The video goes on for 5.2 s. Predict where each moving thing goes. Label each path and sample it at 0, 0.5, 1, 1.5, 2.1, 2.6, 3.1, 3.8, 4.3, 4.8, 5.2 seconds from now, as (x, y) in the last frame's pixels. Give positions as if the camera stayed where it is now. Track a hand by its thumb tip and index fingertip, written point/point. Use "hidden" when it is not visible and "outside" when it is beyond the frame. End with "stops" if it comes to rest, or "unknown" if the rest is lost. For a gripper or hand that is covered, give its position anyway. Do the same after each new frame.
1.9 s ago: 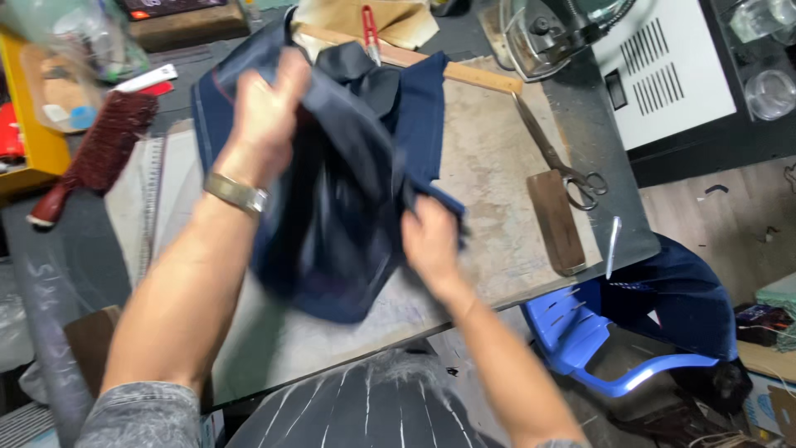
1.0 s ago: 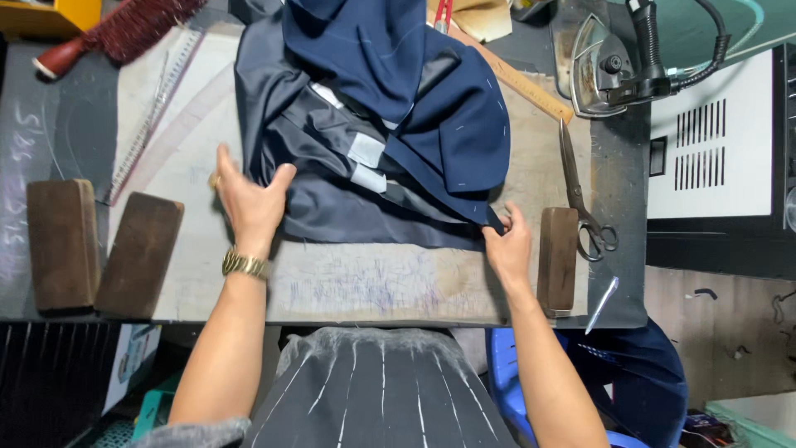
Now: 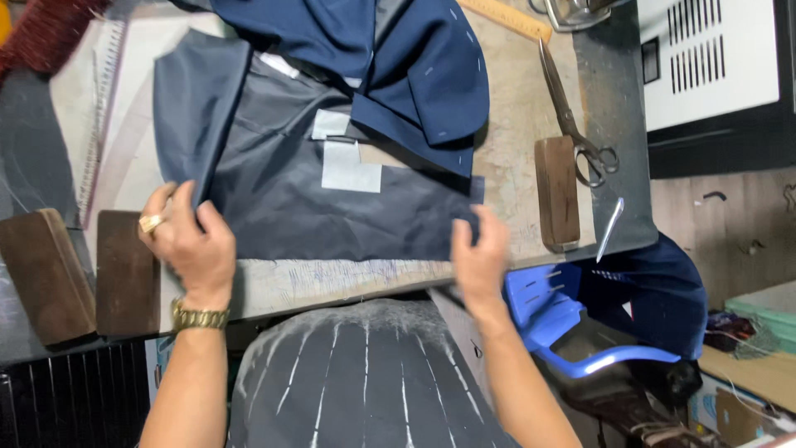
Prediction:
navy jacket with dark grey lining: (326, 109) (329, 105) (327, 103) (329, 102) (329, 102) (324, 98) (321, 93) (332, 100) (334, 98) (318, 96) (314, 96)
dark wooden block: (557, 193) (557, 193) (557, 193) (557, 193) (557, 193) (557, 193) (557, 193) (557, 193) (557, 193) (523, 165) (470, 129)
left hand: (201, 207)/(196, 186) (277, 209)/(260, 184) (234, 219)/(226, 195) (322, 210)/(323, 189) (292, 197)/(292, 176) (295, 168)/(298, 153) (306, 180)/(310, 160) (326, 181)/(328, 158) (429, 99)/(415, 94) (399, 64)/(389, 62) (384, 97)/(366, 64)
right hand: (458, 224)/(472, 209) (414, 199)/(416, 188) (421, 210)/(427, 200) (372, 212)/(374, 201) (401, 200)/(405, 194) (459, 133)/(468, 135) (412, 88)/(429, 70) (415, 207)/(427, 195) (511, 209)/(525, 202) (512, 176)/(525, 161) (465, 144)/(464, 127)

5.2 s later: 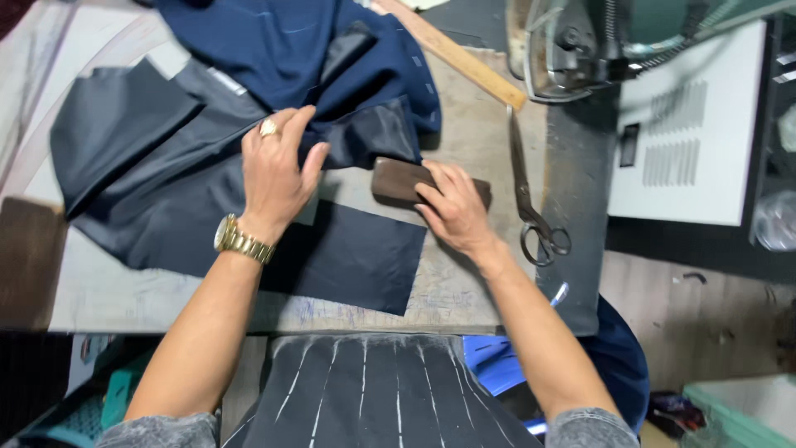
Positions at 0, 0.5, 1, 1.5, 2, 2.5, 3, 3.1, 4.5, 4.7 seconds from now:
dark wooden block: (428, 187) (441, 180) stops
left hand: (326, 144)/(311, 108) (276, 233)/(272, 218) (323, 234)/(320, 210) (305, 231)/(301, 202) (318, 243)/(325, 227) (352, 263)/(355, 258) (330, 271)/(334, 263) (307, 264)/(312, 258) outside outside
right hand: (414, 203)/(417, 185) (431, 195)/(438, 174) (354, 269)/(356, 255) (334, 241)/(326, 226) (380, 272)/(376, 263) (406, 279)/(407, 272) (451, 264)/(453, 259) (459, 262)/(462, 257) (393, 277)/(393, 269) (392, 275)/(392, 269)

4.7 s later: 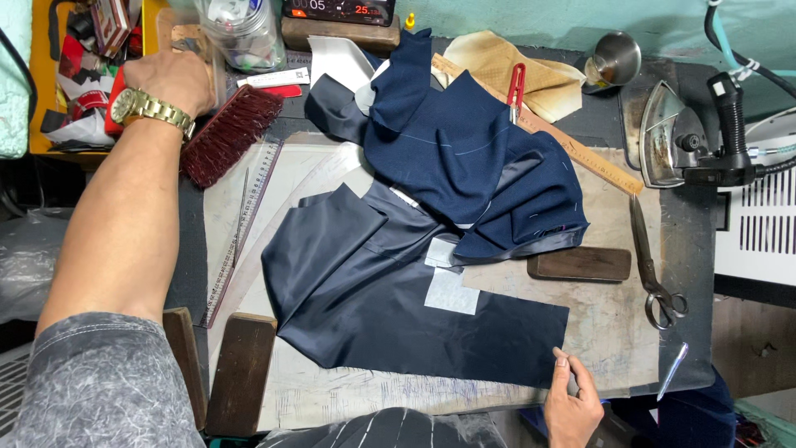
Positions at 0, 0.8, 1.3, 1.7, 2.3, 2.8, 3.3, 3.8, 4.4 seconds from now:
blue tailor's chalk: hidden hidden (307, 291) (367, 335) (577, 397) (622, 420) outside (592, 409) (586, 385)
clear straight plastic ruler: (243, 230) (243, 230) (243, 230) (247, 216) hidden hidden (575, 427) (562, 367) (553, 351)
left hand: (199, 99)/(185, 96) (183, 70)/(180, 87) (285, 290)/(292, 300) (218, 273)/(216, 271) (237, 257)/(232, 243) (319, 357)/(345, 329) (569, 415)/(579, 414) (550, 441)/outside (550, 423)/(560, 388)
right hand: (566, 361)/(561, 353) (569, 359)/(561, 353) (368, 327)/(375, 300) (359, 336)/(357, 341) (569, 390)/(560, 390) (615, 419)/(599, 418) outside (593, 405)/(577, 403) (590, 385)/(581, 384)

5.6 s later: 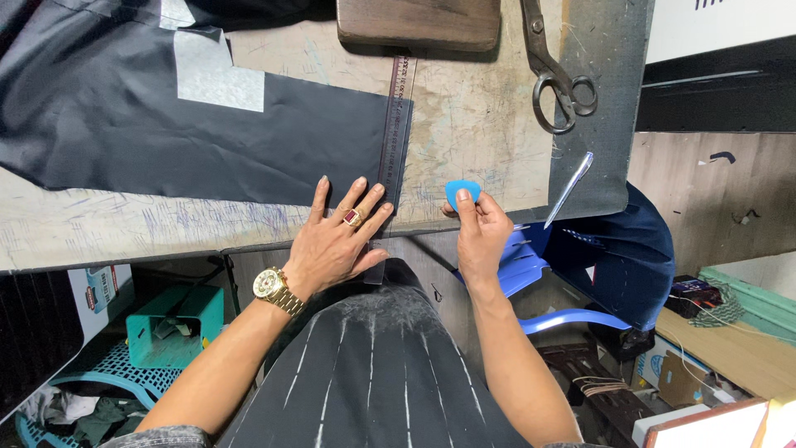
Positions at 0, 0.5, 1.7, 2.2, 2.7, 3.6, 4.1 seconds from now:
blue tailor's chalk: (463, 194) (462, 195) (462, 194) (433, 213) (368, 228) (377, 91) (371, 156)
left hand: (392, 251)/(393, 204) (391, 251)/(393, 204) (392, 250)/(392, 203) (381, 243)/(380, 208) (370, 235)/(378, 214) (378, 101)/(375, 76) (371, 167)/(371, 148)
right hand: (462, 189)/(456, 191) (462, 189)/(456, 192) (461, 189)/(457, 191) (434, 212)/(426, 214) (379, 227)/(373, 228) (382, 199)/(388, 181) (385, 199)/(388, 182)

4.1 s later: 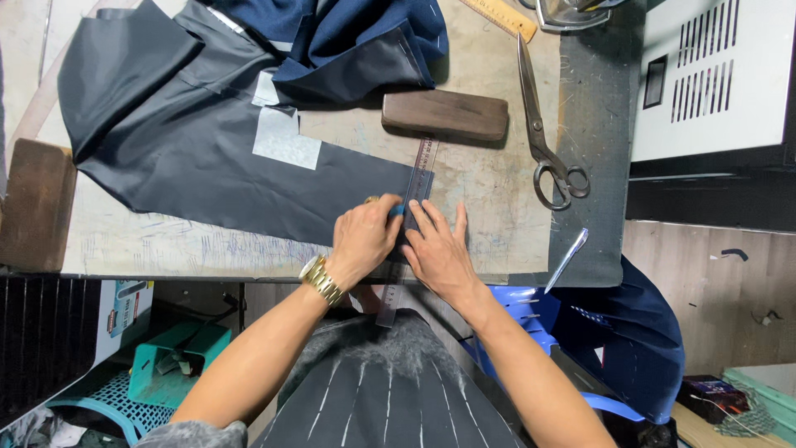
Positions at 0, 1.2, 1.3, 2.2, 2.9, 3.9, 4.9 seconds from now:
blue tailor's chalk: (398, 210) (454, 246) (459, 238) (458, 213) (459, 211) (442, 178) (382, 311)
left hand: (397, 219)/(399, 204) (407, 257)/(416, 222) (406, 258)/(415, 221) (406, 257)/(415, 220) (406, 258)/(416, 221) (401, 257)/(411, 223) (391, 234)/(400, 227)
right hand: (405, 248)/(409, 234) (451, 246)/(445, 248) (454, 236)/(447, 243) (455, 214)/(449, 219) (455, 213)/(448, 217) (440, 179)/(453, 173) (382, 314)/(382, 310)

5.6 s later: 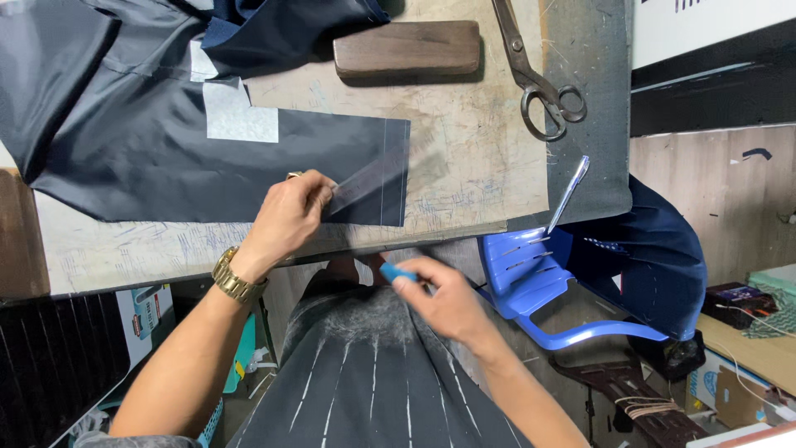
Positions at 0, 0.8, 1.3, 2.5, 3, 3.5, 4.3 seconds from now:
blue tailor's chalk: (398, 274) (367, 274) (443, 189) (398, 125) (400, 185) (461, 230) (288, 179)
clear straight plastic ruler: (348, 193) (368, 203) (372, 200) (369, 201) (370, 203) (344, 210) outside
left hand: (330, 196)/(338, 193) (372, 209)/(362, 159) (376, 209)/(376, 157) (373, 208)/(374, 156) (373, 209)/(373, 158) (335, 243)/(316, 238) outside
right hand: (396, 282)/(394, 276) (369, 272)/(368, 285) (441, 191)/(434, 192) (392, 121)/(392, 130) (392, 193)/(386, 211) (453, 233)/(451, 237) (284, 179)/(289, 183)

